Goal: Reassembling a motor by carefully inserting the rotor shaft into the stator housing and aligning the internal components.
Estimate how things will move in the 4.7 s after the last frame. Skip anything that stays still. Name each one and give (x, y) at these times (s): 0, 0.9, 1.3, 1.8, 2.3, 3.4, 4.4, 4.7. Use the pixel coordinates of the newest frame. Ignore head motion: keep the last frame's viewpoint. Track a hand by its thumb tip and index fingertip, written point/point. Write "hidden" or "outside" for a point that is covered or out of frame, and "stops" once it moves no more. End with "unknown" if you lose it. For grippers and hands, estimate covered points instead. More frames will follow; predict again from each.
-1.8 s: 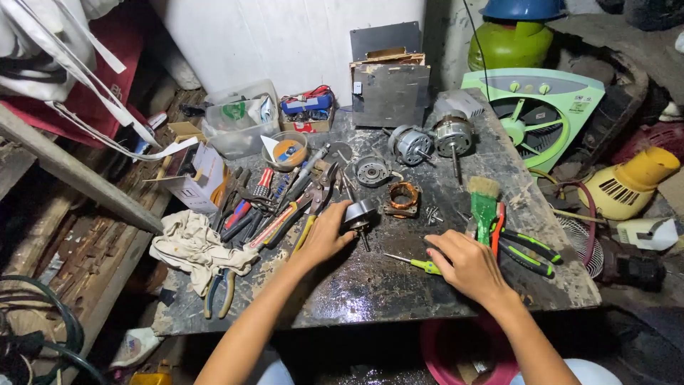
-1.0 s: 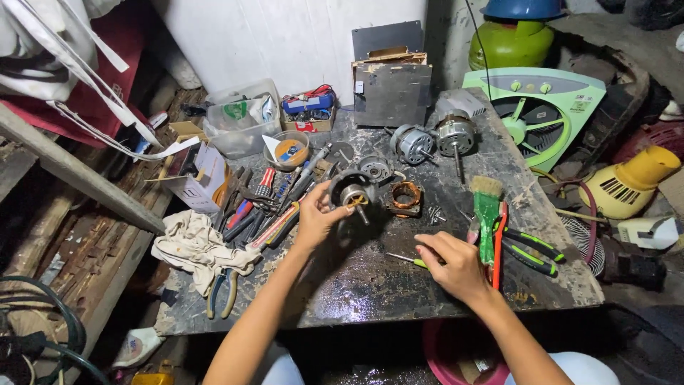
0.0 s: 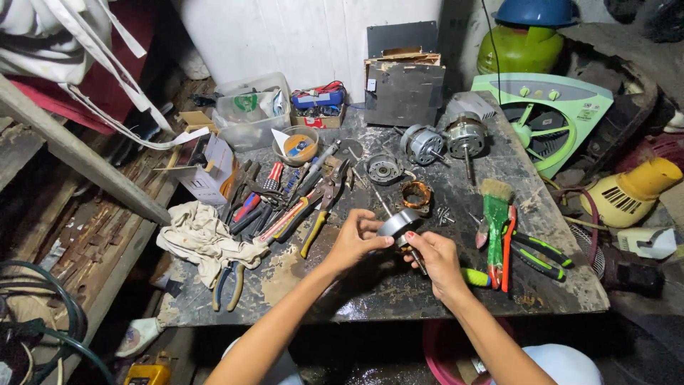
silver motor end housing: (398, 225) (387, 219) (392, 225) (386, 225) (373, 210) (366, 201) (375, 209) (383, 204)
metal rotor with long shaft: (406, 240) (399, 232) (403, 238) (400, 240) (392, 228) (390, 224) stops
left hand: (390, 241)/(371, 215) (389, 237)/(385, 221) (391, 242)/(385, 223) (391, 241)/(389, 227) (375, 224)/(375, 214) (368, 219)/(362, 199) (375, 227)/(368, 206) (377, 219)/(363, 197)
right hand: (407, 234)/(407, 246) (396, 249)/(411, 223) (404, 235)/(406, 243) (400, 254)/(403, 235) (407, 245)/(406, 247) (404, 243)/(404, 246) (397, 236)/(395, 240) (399, 236)/(402, 237)

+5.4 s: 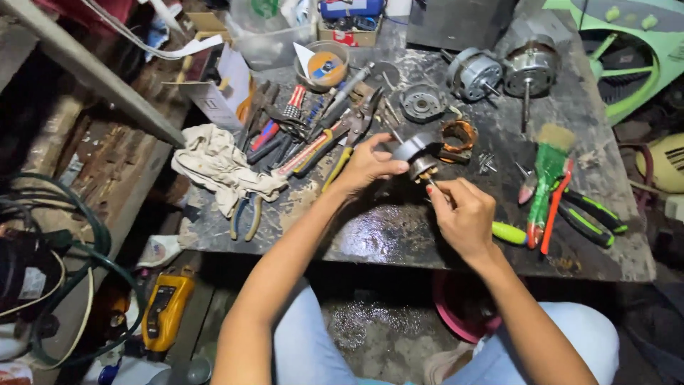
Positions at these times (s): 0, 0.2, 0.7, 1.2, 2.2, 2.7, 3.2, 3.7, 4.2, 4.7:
silver motor end housing: (416, 148) (417, 151) (419, 156) (418, 150) (408, 145) (407, 142) (405, 139) stops
left hand: (408, 167)/(398, 137) (409, 176)/(398, 146) (413, 176)/(404, 148) (409, 171)/(400, 139) (402, 161)/(389, 134) (404, 159)/(389, 131) stops

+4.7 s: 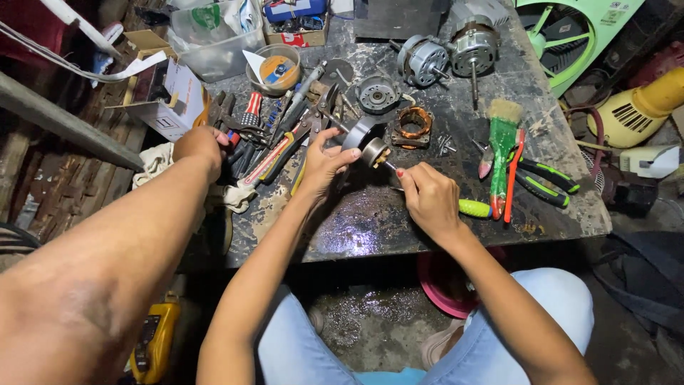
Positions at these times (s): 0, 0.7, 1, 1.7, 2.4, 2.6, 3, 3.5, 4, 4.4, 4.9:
left hand: (361, 151)/(341, 130) (360, 149)/(342, 129) (359, 148)/(341, 130) (361, 150)/(342, 131) (361, 151)/(341, 132) (359, 150)/(339, 132) (361, 151)/(339, 131) (362, 149)/(340, 129) (361, 145)/(339, 130) (354, 140)/(342, 139) (359, 141)/(342, 146)

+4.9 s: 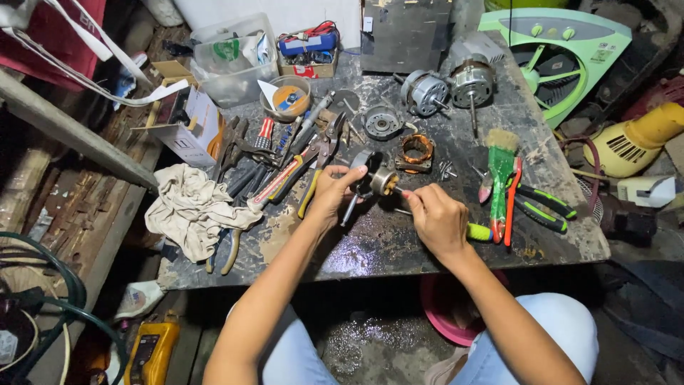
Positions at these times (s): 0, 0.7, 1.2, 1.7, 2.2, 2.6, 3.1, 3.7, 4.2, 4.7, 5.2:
left hand: (365, 165)/(349, 170) (360, 165)/(341, 167) (364, 169)/(342, 166) (361, 171)/(341, 156) (359, 175)/(342, 151) (361, 177)/(343, 152) (360, 175)/(341, 150) (359, 180)/(343, 150) (368, 182)/(353, 153) (360, 177)/(343, 152) (368, 189)/(350, 155)
right hand: (406, 194)/(414, 200) (409, 193)/(416, 194) (407, 199)/(411, 196) (406, 198)/(411, 193) (409, 195)/(410, 209) (402, 201)/(410, 197) (406, 197)/(408, 205) (407, 199)/(408, 207) (406, 195)/(405, 217) (407, 204)/(410, 208) (400, 208)/(404, 207)

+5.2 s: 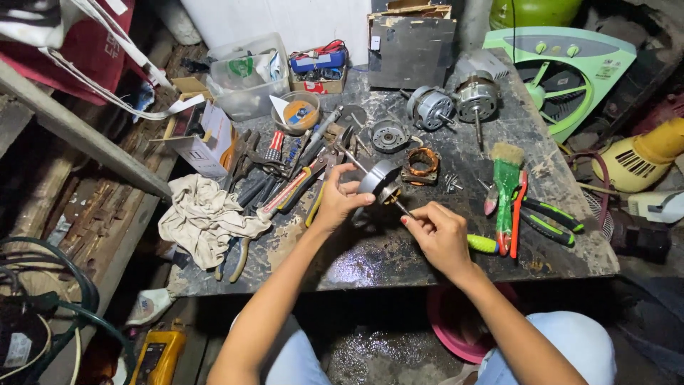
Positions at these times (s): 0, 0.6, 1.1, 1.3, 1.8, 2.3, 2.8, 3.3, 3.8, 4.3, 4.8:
silver motor end housing: (377, 179) (371, 173) (372, 172) (371, 172) (374, 173) (372, 173) (369, 168) (365, 168) stops
left hand: (375, 199)/(357, 166) (369, 193)/(351, 162) (368, 193)/(352, 163) (367, 192)/(350, 164) (370, 196)/(350, 162) (368, 193)/(348, 164) (362, 188)/(344, 163) (361, 186)/(344, 163) (359, 188)/(341, 163) stops
right hand: (406, 218)/(409, 217) (406, 217)/(406, 214) (411, 209)/(404, 220) (408, 216)/(410, 218) (410, 210)/(401, 223) (406, 219)/(409, 214) (409, 213)/(410, 211) (413, 210)/(410, 222) (412, 212)/(407, 230) (417, 210)/(411, 222) (410, 217)/(415, 213)

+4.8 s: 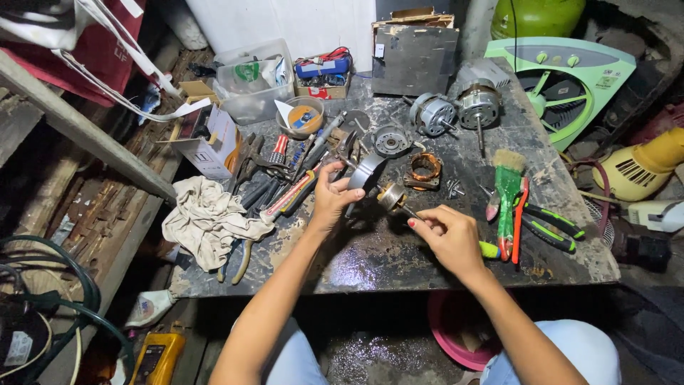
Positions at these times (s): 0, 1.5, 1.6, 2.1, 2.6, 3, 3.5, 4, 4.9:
silver motor end housing: (367, 172) (365, 171) (365, 171) (365, 171) (366, 171) (367, 171) (367, 172) (370, 177) (388, 206)
metal rotor with long shaft: (391, 197) (390, 194) (391, 195) (389, 195) (389, 196) (392, 195) (392, 198) (399, 200) (381, 229)
left hand: (365, 192)/(344, 165) (362, 189)/(341, 163) (362, 188)/(341, 163) (361, 189)/(341, 166) (362, 191)/(341, 167) (362, 190)/(343, 169) (362, 191)/(344, 169) (368, 189)/(351, 175) (372, 207)/(375, 217)
right hand: (413, 222)/(418, 219) (417, 219)/(414, 226) (415, 219)/(416, 218) (416, 219)/(413, 227) (417, 216)/(411, 227) (418, 218)/(417, 216) (419, 220)/(420, 221) (429, 218)/(425, 225) (393, 251)/(397, 264)

